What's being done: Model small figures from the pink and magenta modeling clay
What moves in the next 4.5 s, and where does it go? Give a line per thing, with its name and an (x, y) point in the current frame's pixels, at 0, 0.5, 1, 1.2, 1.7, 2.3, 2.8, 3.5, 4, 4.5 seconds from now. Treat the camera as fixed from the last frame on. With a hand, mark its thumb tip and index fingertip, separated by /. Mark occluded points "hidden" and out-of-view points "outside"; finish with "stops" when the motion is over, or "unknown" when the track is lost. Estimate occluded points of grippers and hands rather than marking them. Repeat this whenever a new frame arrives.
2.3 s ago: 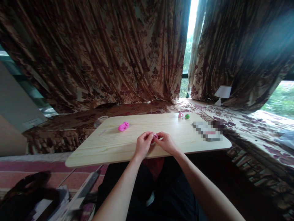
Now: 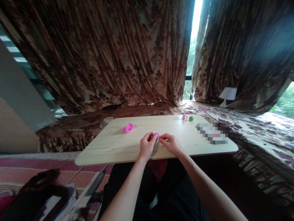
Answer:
right hand: (160, 139)/(159, 139) (164, 136)/(158, 135) (164, 134)/(157, 134) (163, 134)/(157, 135) (163, 134)/(157, 135) (164, 135)/(157, 136) (167, 132)/(158, 132) (162, 133)/(157, 133) (162, 134)/(156, 136) (161, 135)/(157, 138)

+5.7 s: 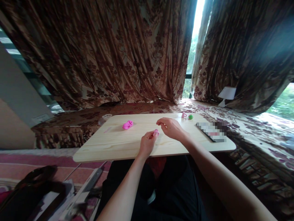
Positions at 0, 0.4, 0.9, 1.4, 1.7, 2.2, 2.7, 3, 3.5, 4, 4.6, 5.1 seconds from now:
right hand: (162, 125)/(157, 126) (159, 127)/(157, 131) (154, 133)/(156, 132) (156, 130)/(156, 132) (159, 125)/(160, 129) (158, 130)/(161, 133) (159, 130)/(157, 130) (157, 130)/(157, 131) (158, 127)/(156, 130) (158, 129)/(157, 130) (156, 130)/(155, 130) (155, 129)/(154, 130)

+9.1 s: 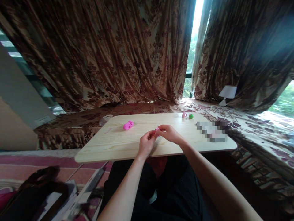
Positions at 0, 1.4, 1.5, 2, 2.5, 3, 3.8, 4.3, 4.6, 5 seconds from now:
small pink clay cup figure: (157, 131) (155, 135) (154, 137) (153, 139) (153, 138) (152, 137) (151, 138) (158, 131) (157, 132) (153, 133)
left hand: (156, 134)/(157, 132) (143, 132)/(153, 131) (143, 132)/(153, 131) (144, 132)/(154, 131) (144, 132)/(154, 130) (143, 132)/(154, 131) (142, 132)/(152, 131) (145, 130)/(151, 130) (155, 136)/(155, 131) (152, 135)/(152, 131)
right hand: (157, 131)/(156, 132) (155, 137)/(152, 136) (154, 138)/(152, 138) (154, 139)/(152, 140) (153, 140)/(152, 142) (153, 141)/(152, 142) (150, 141)/(151, 143) (155, 135)/(157, 138) (156, 135)/(157, 137) (158, 132)/(155, 131)

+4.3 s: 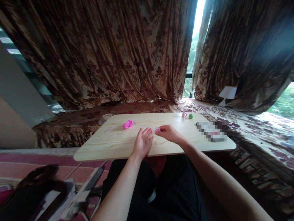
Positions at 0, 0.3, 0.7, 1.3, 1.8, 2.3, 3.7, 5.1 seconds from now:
small pink clay cup figure: (158, 130) (156, 131) (153, 131) (178, 120) (187, 114) (187, 115) (175, 114) (176, 115)
left hand: (145, 129)/(151, 128) (155, 134)/(155, 130) (152, 133)/(152, 130) (179, 121)/(177, 120) (188, 116)/(187, 114) (188, 117)/(187, 115) (175, 115)/(176, 115) (176, 117)/(177, 117)
right hand: (155, 133)/(156, 137) (156, 134)/(157, 136) (158, 131)/(155, 129) (186, 127)/(184, 126) (191, 129)/(187, 129) (190, 129)/(186, 127) (177, 112)/(175, 115) (178, 113)/(178, 113)

